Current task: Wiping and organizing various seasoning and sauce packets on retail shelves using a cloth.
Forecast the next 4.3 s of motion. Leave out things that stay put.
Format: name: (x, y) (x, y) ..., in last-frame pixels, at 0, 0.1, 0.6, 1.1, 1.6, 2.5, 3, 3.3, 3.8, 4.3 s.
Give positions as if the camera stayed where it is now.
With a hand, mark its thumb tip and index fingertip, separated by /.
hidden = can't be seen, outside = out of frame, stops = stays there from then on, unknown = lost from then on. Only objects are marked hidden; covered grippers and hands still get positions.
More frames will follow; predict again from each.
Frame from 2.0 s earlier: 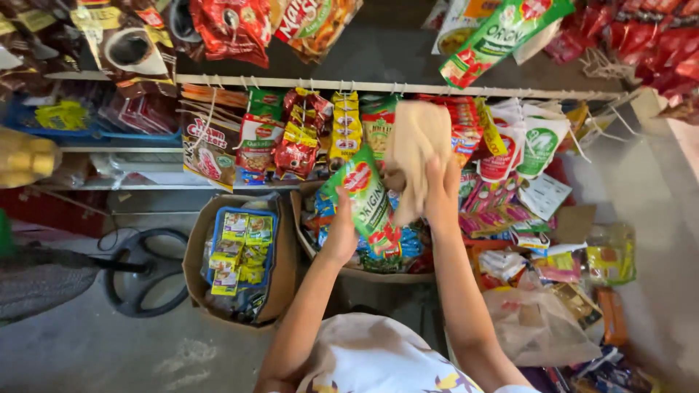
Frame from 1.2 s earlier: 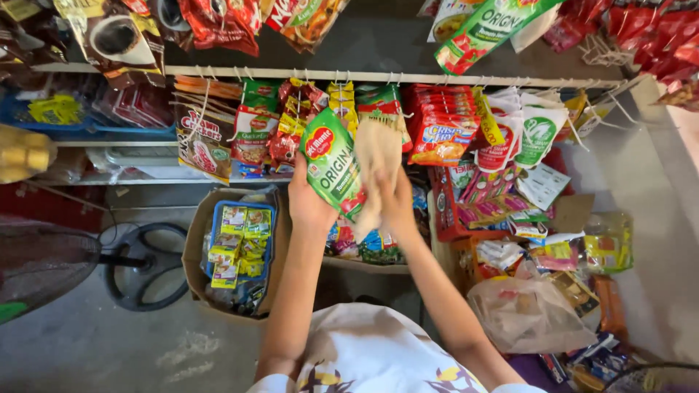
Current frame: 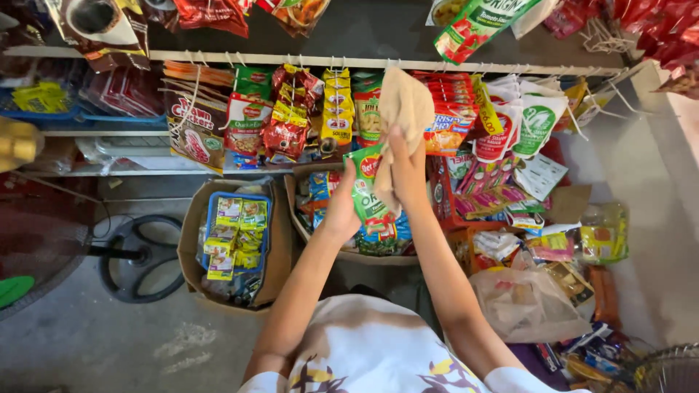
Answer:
green Del Monte tomato sauce pouch: (369, 190) (367, 188) (323, 149) (336, 147) (347, 146) (363, 194) (361, 203) (369, 198) (357, 167) (360, 151)
beige wiping cloth: (404, 115) (397, 112) (421, 164) (367, 157) (380, 189) (415, 182) (409, 177) (394, 154) (396, 180) (391, 196)
left hand: (348, 162)/(380, 155) (343, 157)/(374, 150) (283, 132)/(310, 99) (347, 172)/(359, 151) (322, 157)/(360, 147) (348, 150)/(351, 147) (334, 154)/(361, 148) (342, 156)/(374, 143) (330, 140)/(368, 119) (322, 128)/(352, 99)
right hand: (391, 136)/(391, 127) (384, 132)/(381, 126) (396, 189)/(400, 171) (343, 216)/(359, 161) (350, 219)/(346, 198) (381, 181)/(402, 167) (437, 178)/(420, 172) (370, 173)/(375, 161) (370, 198)/(374, 176) (382, 196)/(372, 189)

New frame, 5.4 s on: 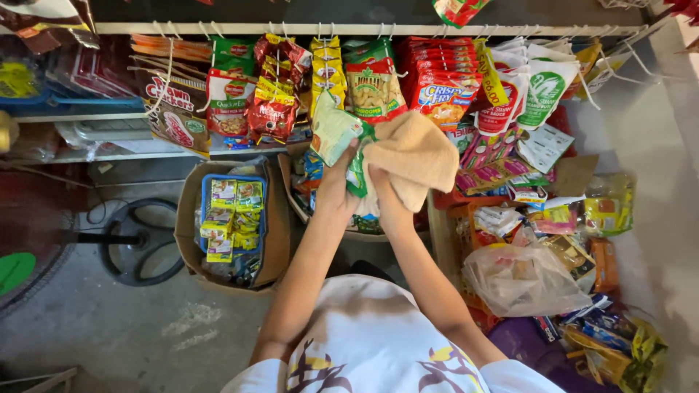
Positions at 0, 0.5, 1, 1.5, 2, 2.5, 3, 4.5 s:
green Del Monte tomato sauce pouch: (342, 140) (344, 132) (332, 126) (328, 120) (356, 153) (365, 135) (380, 155) (331, 177)
beige wiping cloth: (413, 156) (419, 156) (398, 182) (455, 161) (418, 123) (405, 170) (438, 157) (306, 62)
left hand: (354, 144)/(351, 131) (357, 140)/(353, 124) (342, 125)/(344, 109) (305, 129)/(337, 111) (358, 161)/(370, 150) (349, 175)/(363, 145) (365, 172)/(357, 148) (303, 170)/(330, 160)
right hand: (365, 169)/(383, 144) (377, 175)/(398, 141) (452, 157)/(443, 134) (392, 161)/(404, 124) (378, 133)/(382, 118) (366, 186)/(371, 159) (402, 135)/(400, 121) (323, 98)/(324, 61)

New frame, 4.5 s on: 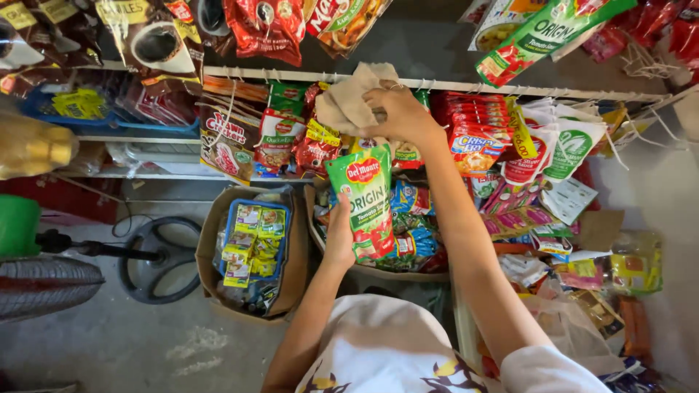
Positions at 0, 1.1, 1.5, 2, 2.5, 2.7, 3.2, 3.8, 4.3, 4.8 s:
green Del Monte tomato sauce pouch: (365, 203) outside outside outside outside outside outside outside outside outside
beige wiping cloth: (352, 100) (424, 90) stops
left hand: (340, 195)/(363, 187) (599, 88)/(585, 75) (593, 75)/(579, 67) (537, 59)/(527, 49) (523, 58)/(529, 15) (553, 50)/outside (595, 13)/outside (629, 24)/outside (568, 64)/(576, 12) (409, 162)/(409, 168)
right hand: (363, 132)/(366, 100) outside outside outside (662, 3)/outside outside outside outside (681, 24)/(698, 0) (512, 160)/(517, 151)

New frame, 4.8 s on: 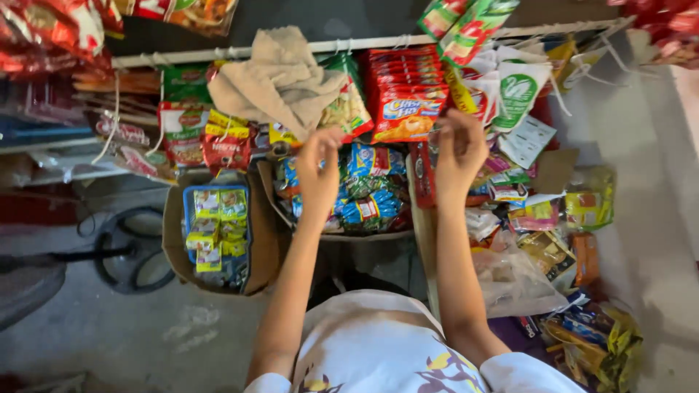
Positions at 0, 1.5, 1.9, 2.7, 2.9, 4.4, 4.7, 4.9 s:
beige wiping cloth: (277, 83) (186, 84) (211, 91) (250, 104) stops
bunch of Mama Sita's mix packets: (180, 11) (180, 11) outside outside outside outside outside outside
left hand: (333, 139)/(336, 145) (245, 129)/(198, 92) (227, 79)/(202, 41) outside outside unknown
right hand: (446, 124)/(451, 113) (252, 124)/(248, 107) outside outside outside outside outside outside

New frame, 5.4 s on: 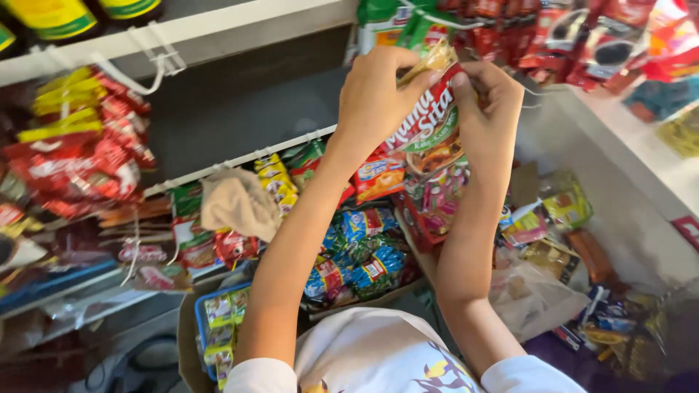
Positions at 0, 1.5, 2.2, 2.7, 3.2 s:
bunch of Mama Sita's mix packets: (428, 115) (439, 91) (423, 106) (412, 99) (414, 94)
left hand: (437, 73)/(419, 67) (441, 42)/(427, 41) (398, 89)/(349, 38) (413, 109)/(403, 91) (415, 106)/(406, 89)
right hand: (453, 74)/(448, 74) (464, 46)/(458, 54) (457, 70)/(459, 65) (458, 58)/(458, 53) (457, 53)/(454, 49)

